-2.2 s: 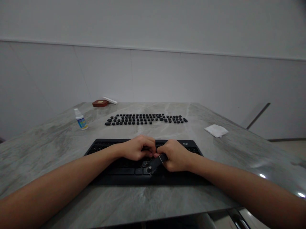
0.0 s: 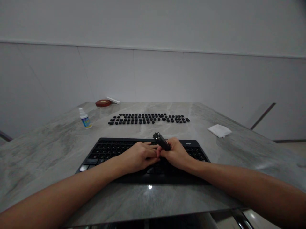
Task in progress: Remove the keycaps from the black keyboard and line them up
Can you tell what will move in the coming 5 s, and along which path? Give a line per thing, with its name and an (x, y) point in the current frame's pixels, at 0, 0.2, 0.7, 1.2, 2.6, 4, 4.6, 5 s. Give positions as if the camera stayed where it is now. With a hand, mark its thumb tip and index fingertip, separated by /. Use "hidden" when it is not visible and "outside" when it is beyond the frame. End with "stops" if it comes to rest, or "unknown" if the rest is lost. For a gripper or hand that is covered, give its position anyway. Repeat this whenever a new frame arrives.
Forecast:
black keycap puller tool: (162, 142) (159, 158) (158, 157) (161, 141) (173, 163) (167, 176) (181, 143) (169, 166)
left hand: (160, 159)/(156, 166) (159, 160)/(159, 164) (158, 160)/(160, 163) (158, 160)/(158, 165) (153, 157)/(153, 156) (159, 124)/(159, 121) (164, 121)/(165, 121) (156, 149)/(158, 152)
right hand: (163, 155)/(158, 159) (163, 159)/(160, 164) (162, 157)/(161, 163) (162, 154)/(158, 159) (168, 157)/(164, 162) (164, 167)/(160, 164) (170, 144)/(163, 144) (169, 158)/(167, 156)

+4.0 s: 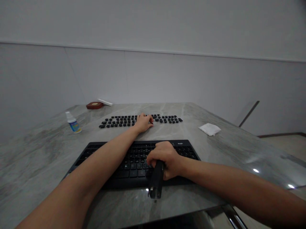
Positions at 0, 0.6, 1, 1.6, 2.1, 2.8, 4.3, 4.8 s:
black keycap puller tool: (157, 179) (171, 144) (160, 168) (153, 150) (154, 150) (157, 140) stops
left hand: (152, 126)/(152, 122) (156, 122)/(157, 122) (147, 151)/(150, 154) (151, 155)/(149, 158) (150, 155)/(151, 158) (155, 162)/(152, 163) stops
right hand: (154, 169)/(150, 167) (160, 146)/(153, 146) (160, 160)/(158, 158) (158, 157)/(162, 161) (159, 158)/(166, 162) (157, 149)/(160, 155) (159, 153)/(158, 154) (159, 154)/(158, 155)

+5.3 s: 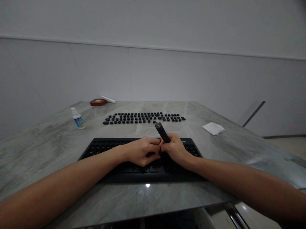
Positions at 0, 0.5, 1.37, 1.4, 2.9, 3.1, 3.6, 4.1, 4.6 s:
black keycap puller tool: (163, 133) (166, 144) (175, 123) (175, 123) (178, 125) (178, 126) (180, 131) (179, 130) (183, 128)
left hand: (158, 157)/(157, 160) (160, 156)/(160, 160) (156, 135)/(156, 136) (155, 135)/(156, 135) (157, 132)/(156, 132) (157, 132)/(156, 131) (156, 137)/(159, 135) (157, 140)/(159, 135) (159, 139)/(152, 138)
right hand: (162, 148)/(161, 150) (165, 148)/(170, 152) (160, 133)/(160, 133) (160, 133)/(160, 134) (161, 131)/(164, 141) (160, 132)/(162, 142) (160, 133)/(165, 144) (160, 132)/(166, 145) (162, 131)/(168, 144)

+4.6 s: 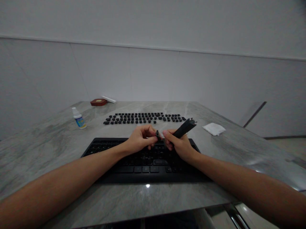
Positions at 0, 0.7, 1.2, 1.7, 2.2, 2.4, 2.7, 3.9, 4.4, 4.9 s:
black keycap puller tool: (184, 128) (183, 129) (180, 129) (177, 131) (183, 129) (184, 126) (183, 124) (169, 147) (174, 141) (174, 133)
wide black keycap: (158, 135) (156, 132) (154, 131) (156, 133) (155, 129) (155, 128) (155, 129) (155, 140) (157, 138) (156, 137)
left hand: (159, 140)/(153, 138) (155, 135)/(153, 131) (153, 126)/(155, 128) (155, 128)/(159, 128) (156, 130)/(156, 126) (155, 130)/(155, 125) (155, 131)/(156, 127) (150, 140)/(160, 138) (153, 137)/(160, 135) (154, 136)/(159, 135)
right hand: (163, 131)/(169, 144) (163, 131)/(169, 143) (162, 132)/(169, 145) (160, 134)/(169, 146) (165, 130)/(172, 143) (165, 129)/(172, 142) (164, 130)/(171, 141) (161, 137)/(170, 147) (161, 135)/(172, 146) (159, 134)/(168, 145)

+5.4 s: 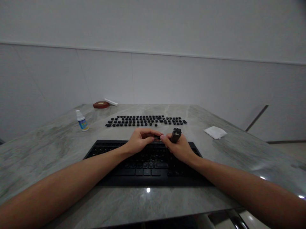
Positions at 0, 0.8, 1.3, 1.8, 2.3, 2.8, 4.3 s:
black keycap puller tool: (175, 135) (174, 138) (179, 137) (157, 162) (156, 152) (158, 147) (180, 137)
wide black keycap: (158, 139) (158, 138) (154, 135) (156, 129) (157, 130) (158, 134) hidden
thin metal stabilizer wire: (157, 141) (156, 138) (155, 154) hidden hidden hidden hidden
left hand: (155, 140)/(161, 136) (158, 142)/(161, 137) (154, 132)/(155, 130) (153, 130)/(152, 128) (154, 130)/(154, 128) (156, 133)/(158, 131) (154, 156)/(159, 164)
right hand: (161, 137)/(168, 148) (161, 136)/(164, 145) (169, 138)/(162, 137) (164, 153)/(155, 155) (165, 149)/(157, 149) (162, 154)/(165, 156) (163, 140)/(166, 145)

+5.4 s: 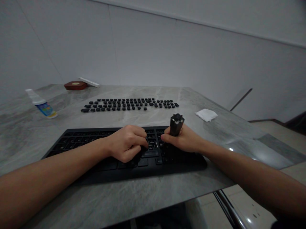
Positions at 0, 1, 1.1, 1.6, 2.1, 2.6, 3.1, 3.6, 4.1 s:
black keycap puller tool: (176, 125) (184, 166) (185, 169) (180, 169) (180, 169) (180, 169) (175, 128) (163, 124) (142, 126)
right hand: (161, 137)/(172, 143) (158, 143)/(170, 147) (158, 145)/(169, 147) (157, 145)/(167, 145) (156, 146)/(166, 146) (156, 146)/(166, 146) (158, 135)/(170, 144) (157, 140)/(167, 142) (155, 140)/(158, 140)

